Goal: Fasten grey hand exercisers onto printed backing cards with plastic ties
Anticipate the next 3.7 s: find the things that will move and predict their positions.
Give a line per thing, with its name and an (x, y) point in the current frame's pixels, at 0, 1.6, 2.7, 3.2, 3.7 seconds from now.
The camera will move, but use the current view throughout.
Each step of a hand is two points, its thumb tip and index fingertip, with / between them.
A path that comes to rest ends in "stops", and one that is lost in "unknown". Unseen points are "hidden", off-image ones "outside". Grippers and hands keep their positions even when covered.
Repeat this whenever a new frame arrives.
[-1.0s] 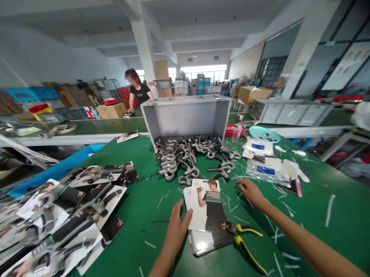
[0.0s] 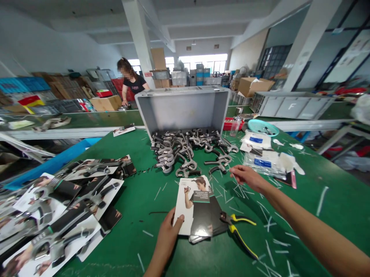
printed backing card: (198, 209) (187, 216) (168, 218) (170, 222) (172, 225)
white plastic tie: (237, 181) (213, 203) (187, 204) (182, 211) (180, 211)
left hand: (181, 214)/(178, 204) (178, 210)/(178, 211) (175, 220)/(174, 215) (171, 247)/(178, 229) (176, 226)/(180, 217)
right hand: (232, 168)/(231, 175) (207, 205)/(205, 209) (178, 211)/(177, 212) (183, 211)/(182, 212) (183, 211)/(183, 211)

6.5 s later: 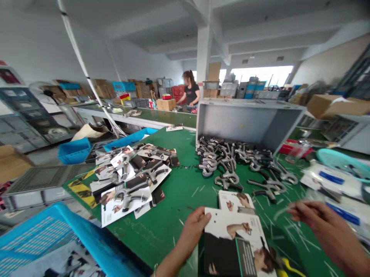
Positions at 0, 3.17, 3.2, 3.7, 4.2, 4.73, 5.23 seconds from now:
printed backing card: (234, 245) (228, 245) (228, 248) (239, 276) (232, 275) (237, 225) (241, 227)
left hand: (212, 213)/(215, 214) (223, 240)/(227, 241) (223, 241)/(228, 243) (223, 244)/(224, 239) (222, 232)/(219, 225) (231, 227)/(225, 221) unknown

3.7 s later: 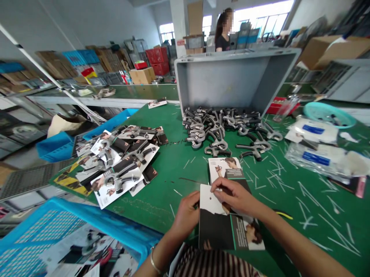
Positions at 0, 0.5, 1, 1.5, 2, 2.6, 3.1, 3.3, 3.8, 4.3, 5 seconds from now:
printed backing card: (227, 222) (221, 222) (227, 184) (231, 186) (235, 188) (230, 188) stops
grey hand exerciser: (257, 148) (257, 148) (257, 148) (262, 150) (259, 181) (233, 163) (230, 180) (230, 180) stops
left hand: (210, 203)/(212, 199) (209, 194)/(207, 188) (219, 188)/(214, 184) unknown
right hand: (216, 195)/(213, 193) (213, 201)/(212, 201) (255, 155)/(250, 153) (255, 144)/(255, 141) (282, 178)/(280, 179) (248, 172)/(247, 167) (239, 192)/(234, 187) (232, 181)/(231, 182) stops

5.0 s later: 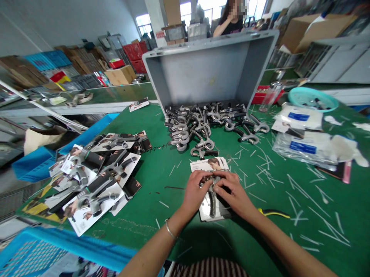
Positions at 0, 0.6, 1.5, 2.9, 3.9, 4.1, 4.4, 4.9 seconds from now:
left hand: (211, 181)/(212, 175) (213, 181)/(215, 181) (212, 182)/(214, 182) (212, 178)/(213, 182) (210, 218)/(203, 206) (199, 212)/(202, 208) (198, 207)/(202, 206) (198, 201)/(202, 198)
right hand: (216, 187)/(216, 190) (216, 186)/(216, 189) (215, 188)/(215, 191) (218, 182)/(215, 182) (219, 210)/(216, 206) (219, 212)/(214, 212) (214, 208)/(211, 210) (215, 209)/(211, 207)

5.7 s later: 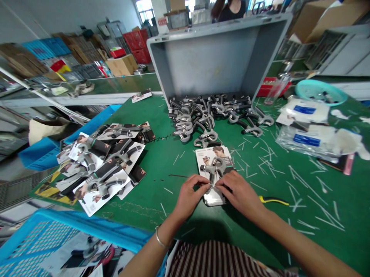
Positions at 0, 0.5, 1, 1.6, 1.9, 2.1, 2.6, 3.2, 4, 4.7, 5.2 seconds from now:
yellow and black cutting pliers: (262, 200) (262, 200) (262, 200) (262, 200) (262, 200) (264, 209) (273, 228) (232, 191) (220, 204) (212, 195) (252, 198)
printed backing card: (217, 177) (217, 177) (217, 177) (216, 173) (214, 178) (213, 180) (211, 184) (210, 188) (183, 156) (189, 159) (122, 142)
grey hand exerciser: (215, 170) (215, 170) (214, 169) (213, 167) (208, 172) (207, 173) (211, 176) (212, 180) (187, 154) (193, 158) (121, 140)
white plastic tie: (212, 187) (212, 185) (209, 185) (208, 183) hidden hidden hidden hidden (208, 185) (201, 182) hidden
left hand: (209, 185)/(210, 185) (210, 186)/(211, 186) (208, 185)/(209, 189) (204, 187)/(204, 181) (195, 188)/(196, 183) (197, 181)/(192, 169) (200, 184)/(200, 177) (203, 193)/(199, 182) (186, 175)/(184, 168) (193, 181)/(188, 170) (107, 152)/(122, 149)
right hand: (217, 186)/(218, 189) (215, 186)/(216, 189) (212, 188)/(213, 189) (214, 183)/(215, 188) (241, 202)/(239, 182) (268, 221)/(261, 199) (278, 241)/(261, 233) (239, 196)/(229, 175) (220, 214)/(215, 199) (209, 200)/(208, 198) (249, 208)/(250, 202)

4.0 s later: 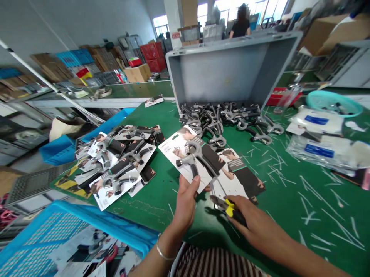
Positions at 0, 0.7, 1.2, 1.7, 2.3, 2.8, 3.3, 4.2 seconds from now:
yellow and black cutting pliers: (229, 208) (221, 198) (262, 205) (278, 203) stops
printed backing card: (192, 159) (197, 162) (136, 143) (122, 158) stops
grey hand exerciser: (195, 158) (201, 162) (135, 141) (121, 156) stops
printed backing card: (238, 177) (238, 177) (238, 177) (239, 173) (245, 171) (229, 190) (224, 202) (214, 188)
white plastic tie: hidden hidden hidden (279, 158) (260, 165) (256, 182) (251, 205) (243, 176)
left hand: (198, 176)/(196, 170) (205, 182)/(199, 172) (128, 150)/(140, 149) (225, 176)/(211, 163) (234, 185)/(244, 176) (232, 211)/(234, 206) (220, 206)/(226, 205) (204, 182)/(203, 180)
right hand: (229, 217)/(224, 202) (218, 203)/(217, 201) (259, 214)/(259, 209) (279, 156)/(280, 158) (279, 167)/(276, 169) unknown

